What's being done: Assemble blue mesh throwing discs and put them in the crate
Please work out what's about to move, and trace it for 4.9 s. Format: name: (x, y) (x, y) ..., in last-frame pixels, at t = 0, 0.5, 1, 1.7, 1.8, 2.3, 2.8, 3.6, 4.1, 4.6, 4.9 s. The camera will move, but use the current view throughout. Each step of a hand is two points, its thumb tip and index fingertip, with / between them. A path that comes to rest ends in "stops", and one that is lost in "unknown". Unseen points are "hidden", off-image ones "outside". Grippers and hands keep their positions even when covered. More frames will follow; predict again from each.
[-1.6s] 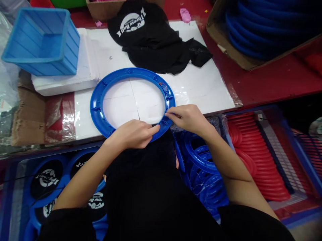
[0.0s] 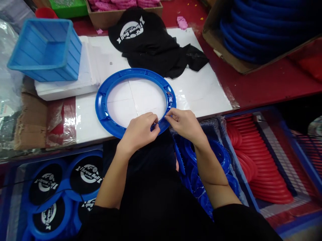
left hand: (157, 125)/(157, 126) (156, 123)/(158, 124) (161, 122)/(159, 123) (162, 117)/(161, 121) (162, 117)/(161, 121) (162, 117)/(161, 121) (161, 118)/(160, 122) (162, 117)/(161, 122) (166, 111)/(165, 113) stops
right hand: (166, 118)/(167, 121) (171, 119)/(169, 121) (168, 115)/(168, 119) (169, 115)/(168, 120) (170, 115)/(168, 121) (166, 115)/(172, 118) (168, 115)/(173, 120) (171, 107)/(169, 112) (177, 111)/(171, 108) (172, 114)/(164, 107) (175, 115)/(167, 104)

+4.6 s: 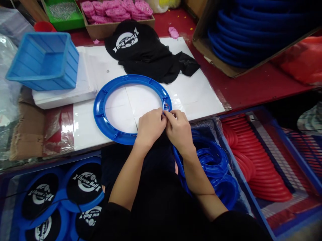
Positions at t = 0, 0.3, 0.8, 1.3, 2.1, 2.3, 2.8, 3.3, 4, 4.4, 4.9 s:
blue plastic ring: (133, 110) (133, 110) (133, 110) (133, 110) (141, 133) (139, 124) (134, 124) (136, 124) (131, 120) stops
black mesh disc with white logo: (127, 40) (127, 40) (127, 40) (127, 40) (127, 40) (127, 40) (125, 42) (139, 26) (182, 150) (130, 122) (132, 122)
left hand: (164, 114)/(163, 117) (163, 115)/(163, 118) (164, 115)/(163, 119) (163, 115)/(162, 119) (147, 153)/(148, 137) (107, 121)/(104, 109) (100, 124)/(102, 113) (102, 123)/(103, 114) (134, 138)/(139, 133) (111, 99)/(112, 104) (112, 111)/(120, 108)
right hand: (169, 118)/(161, 111) (172, 119)/(164, 109) (170, 119)/(162, 111) (170, 120)/(164, 110) (171, 109)/(169, 106) (158, 90)/(155, 90) (129, 46)/(128, 50) outside/(141, 10) (138, 96)/(132, 100) (140, 92)/(135, 96) (136, 109)/(133, 104)

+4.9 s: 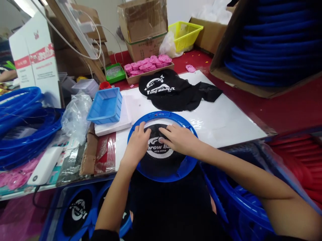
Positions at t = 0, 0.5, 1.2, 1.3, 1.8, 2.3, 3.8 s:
black mesh disc with white logo: (160, 147) (161, 144) (159, 139) stops
left hand: (146, 137)/(151, 135) (155, 124)/(153, 125) (151, 125)/(154, 124) (151, 126)/(151, 126) (153, 124)/(152, 123) (150, 121)/(154, 122) (148, 124)/(158, 120)
right hand: (164, 136)/(162, 131) (165, 124)/(165, 126) (161, 125)/(159, 125) (162, 125)/(158, 125) (160, 120)/(160, 120) (162, 120)/(161, 121) (165, 121)/(159, 124)

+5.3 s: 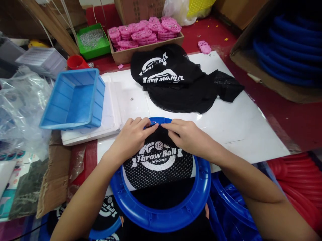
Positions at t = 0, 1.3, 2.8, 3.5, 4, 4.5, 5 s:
left hand: (143, 129)/(158, 125) (143, 129)/(157, 124) (145, 127)/(148, 127) (140, 127)/(144, 126) (140, 129)/(146, 128) (140, 130)/(145, 130) (147, 127)/(149, 128)
right hand: (169, 129)/(159, 127) (170, 128)/(160, 128) (164, 124)/(159, 124) (147, 126)/(145, 128) (152, 122)/(149, 125) (151, 123)/(151, 127) (153, 123)/(151, 126)

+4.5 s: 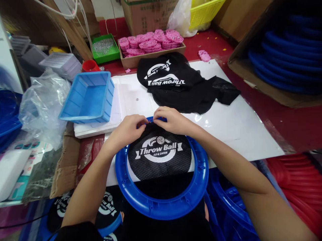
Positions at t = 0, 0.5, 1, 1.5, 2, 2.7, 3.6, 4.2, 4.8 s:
blue plastic ring: (162, 167) (161, 167) (162, 167) (162, 167) (162, 167) (163, 168) (163, 168) (167, 153) (169, 153)
black mesh disc with white logo: (159, 149) (159, 149) (159, 149) (160, 150) (160, 149) (160, 149) (159, 150) (162, 142) (166, 141)
left hand: (144, 126)/(149, 126) (151, 124)/(153, 125) (151, 123)/(152, 123) (149, 123)/(153, 124) (151, 122)/(153, 123) (148, 124)/(153, 125) (155, 177)/(162, 172) (156, 165)/(163, 161) (162, 165)/(169, 162)
right hand: (154, 120)/(154, 124) (156, 121)/(154, 123) (157, 122)/(156, 123) (159, 122)/(155, 125) (156, 120)/(156, 123) (157, 121)/(156, 124) (175, 219)/(170, 207) (175, 180)/(173, 168) (187, 166)/(182, 164)

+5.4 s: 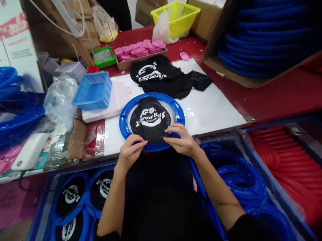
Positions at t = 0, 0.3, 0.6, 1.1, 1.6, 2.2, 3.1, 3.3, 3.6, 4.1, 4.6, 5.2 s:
blue plastic ring: (152, 123) (152, 121) (152, 120) (152, 120) (152, 120) (153, 120) (152, 121) (151, 122) (153, 123) (161, 142) (161, 140) (161, 136)
black mesh disc with white logo: (150, 118) (150, 118) (150, 117) (150, 117) (150, 118) (150, 118) (148, 118) (149, 118) (151, 119) (160, 136) (160, 134) (159, 129)
left hand: (144, 143)/(148, 143) (146, 143)/(151, 142) (157, 143)/(160, 141) (154, 144)/(160, 142) (155, 144)/(160, 143) (154, 144)/(157, 142) (151, 142)/(154, 140) (150, 141)/(153, 142) (157, 145)/(160, 145) (160, 121)/(158, 119) (151, 115)/(152, 116) (150, 112)/(150, 111)
right hand: (167, 140)/(162, 141) (168, 140)/(161, 144) (166, 140)/(161, 143) (167, 140)/(160, 142) (166, 140)/(161, 143) (167, 140)/(162, 144) (156, 140)/(151, 142) (157, 141)/(151, 141) (173, 128)/(172, 121) (177, 119)/(170, 119) (159, 116)/(155, 116) (158, 110)/(161, 110)

